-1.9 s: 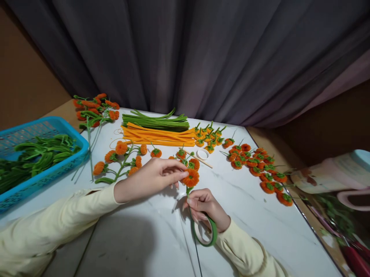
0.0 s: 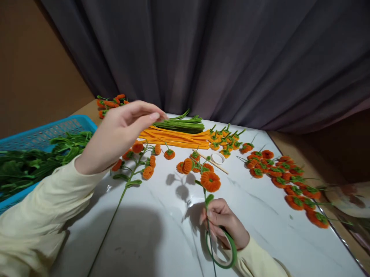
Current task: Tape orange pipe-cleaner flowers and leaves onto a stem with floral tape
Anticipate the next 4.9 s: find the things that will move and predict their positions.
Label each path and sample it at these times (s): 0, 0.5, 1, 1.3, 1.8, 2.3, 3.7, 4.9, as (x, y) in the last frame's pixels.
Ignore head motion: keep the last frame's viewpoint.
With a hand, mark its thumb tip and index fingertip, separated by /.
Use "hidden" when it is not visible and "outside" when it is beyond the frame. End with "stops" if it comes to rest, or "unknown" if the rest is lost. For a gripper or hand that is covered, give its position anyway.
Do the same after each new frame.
wire stem with orange flowers and leaves: (205, 193) (202, 191) (200, 192) (201, 192) (200, 192) (200, 192) (223, 182) (223, 182)
green floral tape roll: (221, 247) (213, 236) (215, 245) (218, 246) (218, 246) (217, 246) (230, 239) (229, 240)
left hand: (163, 122)/(168, 123) (174, 221)/(181, 220) (174, 209)/(178, 213) (175, 208)/(179, 211) (175, 208)/(179, 210) (175, 208)/(179, 211) (180, 186)/(191, 181) (204, 178)/(200, 179)
right hand: (205, 210)/(199, 220) (201, 208)/(197, 219) (200, 210)/(196, 220) (201, 209)/(196, 218) (201, 209)/(196, 218) (201, 209)/(195, 219) (221, 200)/(218, 204) (222, 199)/(220, 206)

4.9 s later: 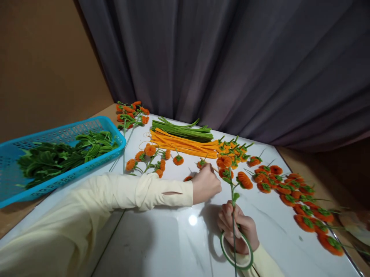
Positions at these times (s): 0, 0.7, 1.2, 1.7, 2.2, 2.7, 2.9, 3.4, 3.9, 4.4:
wire stem with orange flowers and leaves: (232, 192) (218, 193) (205, 192) (204, 190) (198, 195) (201, 193) (201, 194) (199, 195) stops
green floral tape roll: (236, 250) (226, 246) (226, 249) (229, 252) (220, 250) stops
orange pipe-cleaner flower: hidden (191, 228) (185, 213) (180, 195) (183, 201) (181, 200) (181, 200) (181, 203) stops
left hand: (212, 186)/(207, 187) (183, 234)/(199, 229) (180, 220)/(188, 212) (182, 204)/(193, 188) (184, 210)/(190, 183) (180, 209)/(189, 185) (181, 209)/(189, 181) (180, 212)/(192, 185) stops
right hand: (230, 208)/(228, 216) (215, 206)/(211, 213) (205, 206)/(201, 216) (204, 208)/(201, 219) (200, 209)/(197, 221) (202, 206)/(199, 217) (201, 207)/(198, 218) stops

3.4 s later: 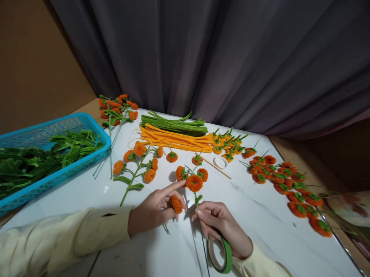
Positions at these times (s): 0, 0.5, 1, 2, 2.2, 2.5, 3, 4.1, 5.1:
wire stem with orange flowers and leaves: (195, 194) (195, 194) (194, 194) (194, 194) (194, 194) (194, 193) (197, 194) (194, 214) (191, 194)
orange pipe-cleaner flower: (176, 204) (177, 205) (177, 205) (177, 205) (177, 205) (177, 202) (175, 202) hidden (188, 200)
left hand: (176, 214)/(187, 183) (175, 215)/(189, 183) (176, 214)/(188, 181) (175, 214)/(188, 182) (175, 214)/(187, 182) (178, 212)/(186, 187) (188, 209)/(187, 203) (206, 181)/(194, 187) (193, 217)/(179, 233)
right hand: (196, 207)/(194, 220) (196, 208)/(194, 221) (196, 207)/(193, 219) (196, 208)/(193, 219) (196, 208)/(193, 220) (197, 208)/(194, 219) (200, 209)/(193, 218) (196, 224)/(192, 229) (198, 221)/(200, 221)

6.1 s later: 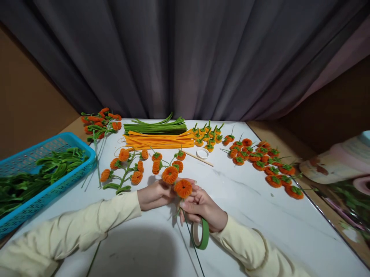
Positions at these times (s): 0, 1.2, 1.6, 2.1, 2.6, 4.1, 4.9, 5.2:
wire stem with orange flowers and leaves: (176, 188) (186, 175) (179, 185) (174, 178) (174, 180) (178, 183) stops
green floral tape roll: (200, 233) hidden (221, 225) (222, 227) hidden (204, 237) (209, 235) (213, 233)
orange pipe-cleaner flower: (183, 189) (184, 181) (175, 196) (186, 191) (184, 184) (184, 180) (188, 181) (188, 183)
left hand: (180, 196)/(192, 183) (185, 187)/(186, 183) (181, 204)/(176, 190) (181, 195)/(193, 187) (182, 200)/(189, 198) (185, 184)/(176, 193) (187, 189)/(180, 196) (188, 191)/(182, 196)
right hand: (181, 204)/(183, 205) (203, 202)/(195, 204) (192, 210)/(186, 202) (194, 213)/(186, 206) (193, 215)/(186, 214) (181, 197)/(187, 207) (183, 201)/(190, 215) (181, 201)/(194, 217)

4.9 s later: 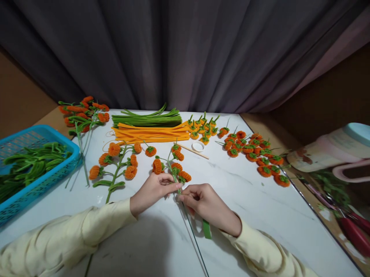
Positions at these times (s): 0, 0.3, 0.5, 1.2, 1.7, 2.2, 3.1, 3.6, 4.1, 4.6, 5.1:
wire stem with orange flowers and leaves: (175, 181) (174, 182) (175, 182) (175, 181) (175, 180) (177, 180) (192, 160) (192, 157) (188, 161) (189, 160) (187, 162)
green floral tape roll: (206, 229) (210, 227) (210, 224) (209, 223) (206, 221) (204, 223) (208, 206) (208, 207) (205, 215) (206, 214) (204, 217)
orange pipe-cleaner flower: (184, 176) (185, 178) (185, 180) (186, 180) (186, 179) (191, 177) (185, 156) (175, 160) (171, 164) stops
left hand: (183, 184)/(177, 191) (184, 186)/(178, 191) (184, 188)/(178, 192) (183, 188)/(179, 193) (182, 188)/(178, 192) (184, 189)/(179, 192) (186, 167)/(192, 156) (182, 159)/(179, 156) (181, 155)/(177, 145) (182, 156)/(178, 155) (178, 154)/(179, 150)
right hand: (179, 196)/(187, 210) (178, 197)/(191, 211) (180, 195)/(189, 208) (180, 197)/(185, 208) (181, 195)/(189, 206) (183, 199)/(193, 208) (192, 170)/(191, 182) (191, 169)/(194, 186) (188, 173)/(191, 192) (189, 173)/(194, 192) (187, 175)/(195, 196)

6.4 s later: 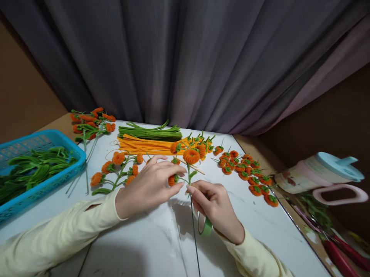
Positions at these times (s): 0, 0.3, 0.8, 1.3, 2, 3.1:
orange pipe-cleaner flower: (173, 180) hidden hidden hidden (171, 188) (171, 184)
left hand: (182, 181)/(186, 177) (185, 181)/(190, 179) (184, 181)/(188, 178) (184, 180)/(186, 176) (185, 169)/(187, 161) (187, 195)/(185, 184)

